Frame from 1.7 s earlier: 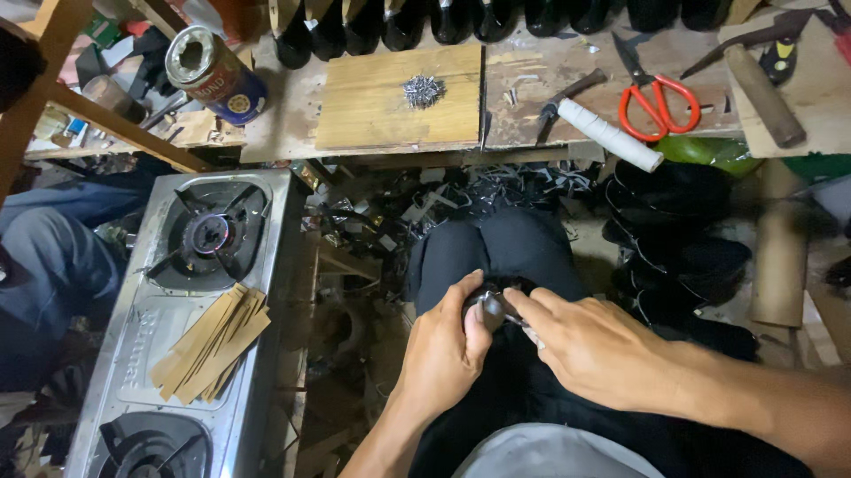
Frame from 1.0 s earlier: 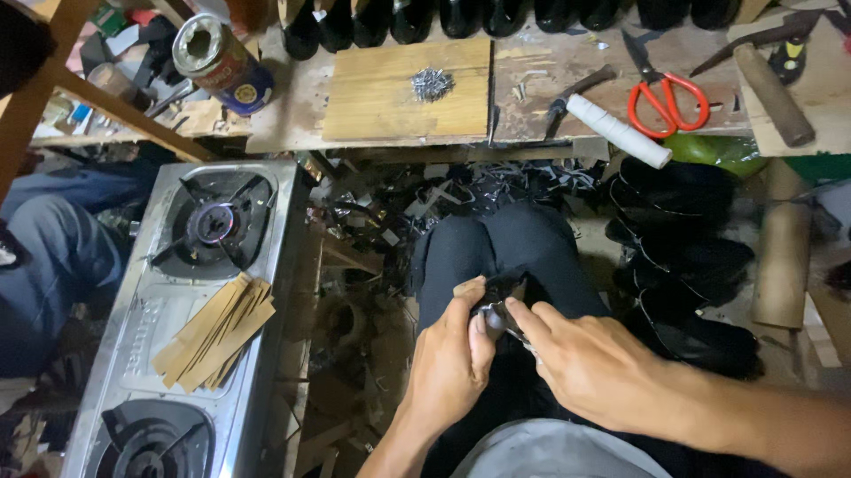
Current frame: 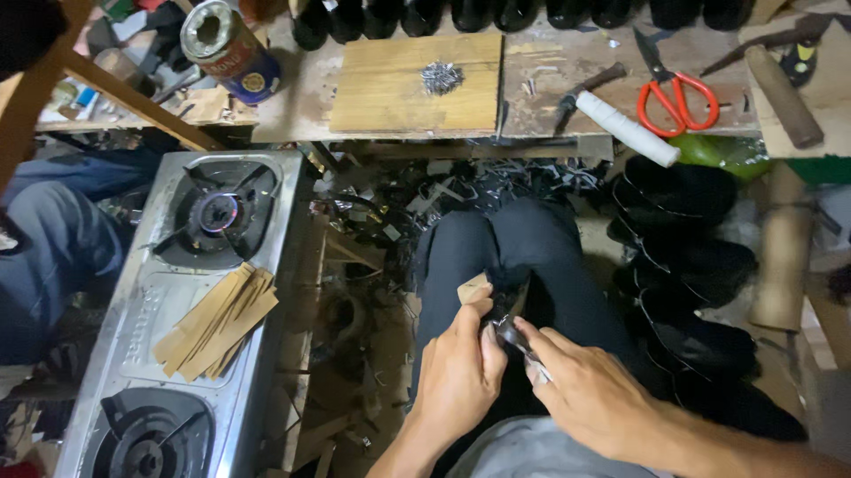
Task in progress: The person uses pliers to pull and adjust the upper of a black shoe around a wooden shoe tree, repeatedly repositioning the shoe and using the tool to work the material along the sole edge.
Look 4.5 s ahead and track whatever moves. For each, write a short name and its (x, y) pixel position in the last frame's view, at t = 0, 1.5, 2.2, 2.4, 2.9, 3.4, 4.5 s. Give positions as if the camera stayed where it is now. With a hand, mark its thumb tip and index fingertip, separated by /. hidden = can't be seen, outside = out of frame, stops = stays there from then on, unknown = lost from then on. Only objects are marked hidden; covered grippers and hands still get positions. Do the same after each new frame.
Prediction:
black shoe on wooden last: (497, 305) (493, 310) (492, 309) (494, 309) (495, 310) (488, 308) (472, 302)
pliers with white-wrapped handles: (524, 351) (522, 377) (514, 358) (519, 360) (515, 357) (511, 359) (494, 334)
left hand: (491, 330)/(486, 305) (482, 355)/(476, 328) (475, 345)/(468, 323) (481, 345)/(473, 325) (479, 344)/(472, 321) (470, 336)/(462, 318) (446, 307)/(443, 315)
right hand: (538, 381)/(523, 322) (538, 391)/(511, 400) (517, 377)/(531, 390) (525, 377)/(527, 371) (525, 381)/(507, 340) (513, 380)/(507, 363) (493, 347)/(501, 345)

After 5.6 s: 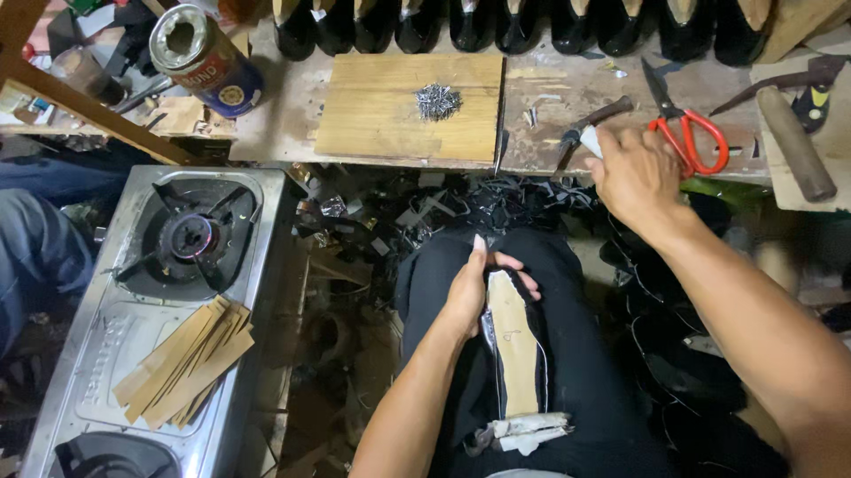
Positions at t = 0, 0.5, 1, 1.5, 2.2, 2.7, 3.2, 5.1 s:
hammer with white-wrapped handle: (601, 143) (653, 347) (581, 350) (685, 342) (611, 316) (652, 288) (611, 154) (619, 169)
left hand: (478, 236)/(520, 266) (486, 242)/(521, 273) (494, 247)/(525, 277) (489, 250)/(524, 280) (497, 252)/(528, 282) (488, 246)/(529, 277) (477, 240)/(517, 267) (468, 255)/(502, 272)
right hand: (587, 160)/(599, 127) (568, 353)/(592, 344) (571, 369)/(577, 356) (642, 349)/(637, 316) (591, 325)/(582, 294) (602, 308)/(603, 278) (594, 169)/(609, 127) unknown

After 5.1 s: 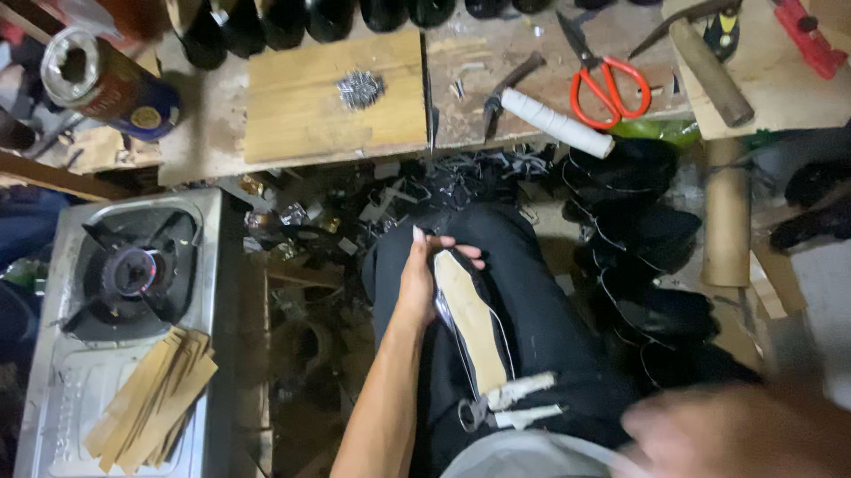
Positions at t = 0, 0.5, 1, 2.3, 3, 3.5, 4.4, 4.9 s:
black shoe on wooden last: (471, 321) (456, 322) (441, 296) (475, 340) (477, 345) (477, 346) (463, 341) (457, 330)
pliers with white-wrapped handles: (508, 404) (534, 409) (564, 412) hidden (564, 414) stops
left hand: (415, 229)/(453, 239) (392, 256)/(419, 236) (377, 230)/(406, 211) (400, 257)/(445, 248) (492, 358)/(459, 271) (482, 377)/(457, 274) (466, 347)/(444, 277) (416, 266)/(411, 236)

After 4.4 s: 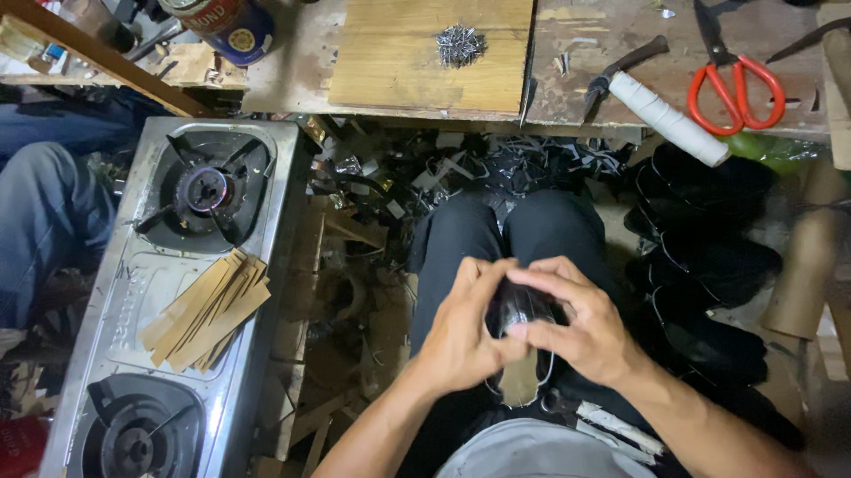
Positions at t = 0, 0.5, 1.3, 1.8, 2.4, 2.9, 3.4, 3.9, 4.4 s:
black shoe on wooden last: (520, 335) (508, 322) (533, 333) (541, 335) (538, 333) (518, 328) (512, 319) (516, 319) (547, 327)
pliers with white-wrapped handles: (609, 430) (599, 432) (616, 315) (607, 326) (580, 309) (566, 192) (500, 25) (494, 50) (607, 320)
left hand: (523, 342)/(514, 266) (481, 248)/(478, 217) (538, 302)/(512, 231) (550, 312)/(520, 238) (542, 299)/(520, 232) (514, 280)/(496, 230) (509, 276)/(493, 225) (512, 275)/(493, 224) (552, 310)/(526, 238)
right hand: (522, 335)/(513, 277) (596, 443)/(594, 391) (598, 340)/(591, 322) (601, 356)/(590, 337) (571, 323)/(564, 312) (568, 212)/(574, 207) (529, 53)/(517, 36) (514, 77)/(512, 79) (597, 330)/(597, 338)

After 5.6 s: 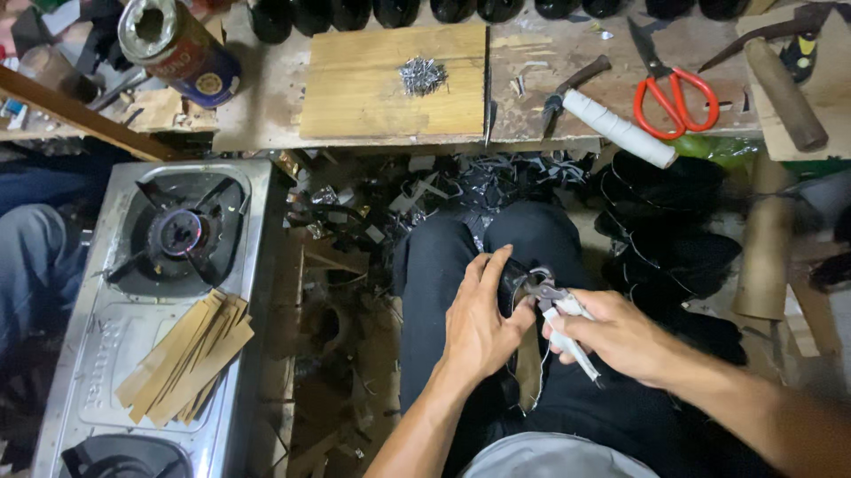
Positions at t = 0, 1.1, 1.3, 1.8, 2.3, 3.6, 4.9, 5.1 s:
black shoe on wooden last: (524, 335) (520, 339) (518, 342) (533, 340) (530, 343) (589, 377) (157, 250) (95, 191)
pliers with white-wrapped handles: (561, 316) (607, 345) (584, 359) (598, 369) (595, 374) (664, 411) (552, 325) (547, 323)
left hand: (529, 307)/(504, 246) (510, 303)/(500, 254) (503, 311)/(497, 264) (535, 345)/(525, 291) (540, 361)/(524, 298) (613, 421)/(560, 306) (205, 283)/(183, 279) (169, 220)/(91, 202)
right hand: (554, 323)/(542, 323) (610, 355)/(595, 348) (579, 368)/(561, 368) (603, 367)/(578, 369) (589, 379)/(578, 391) (645, 421)/(634, 399) (541, 323)/(539, 323) (535, 316)/(537, 324)

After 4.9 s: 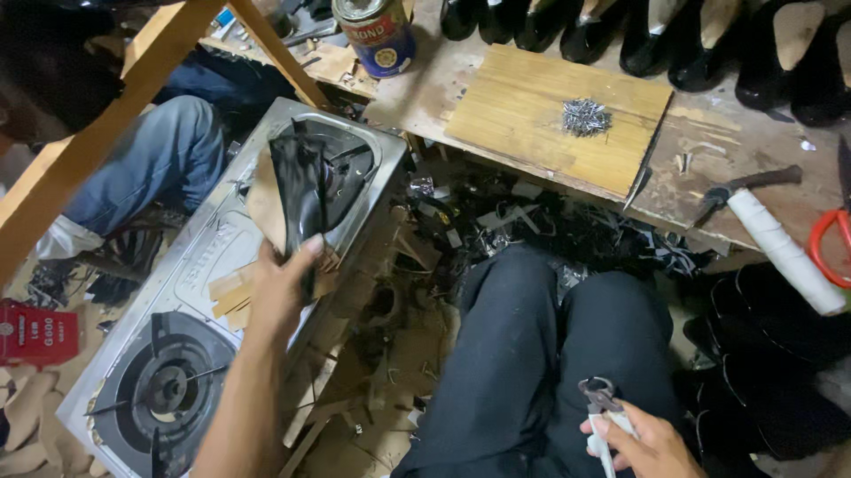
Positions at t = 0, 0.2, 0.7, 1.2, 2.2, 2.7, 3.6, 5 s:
black shoe on wooden last: (293, 199) (271, 134) (262, 182) (531, 322) (582, 343) (590, 345) (598, 340) (599, 346)
pliers with white-wrapped handles: (606, 422) (602, 418) (603, 417) (581, 419) (573, 388) (576, 385) (617, 377) (632, 373)
left hand: (318, 243)/(299, 230) (314, 180)/(264, 140) (265, 245)/(230, 173) (481, 363)/(478, 307) (531, 359)/(540, 331) (551, 359)/(565, 332) (574, 353)/(582, 321) (605, 350)/(594, 325)
right hand: (596, 416)/(591, 412) (593, 406)/(590, 413) (596, 406)/(592, 411) (569, 435)/(564, 435) (582, 417)/(574, 366) (590, 410)/(583, 364) (615, 402)/(613, 363) (642, 404)/(645, 371)

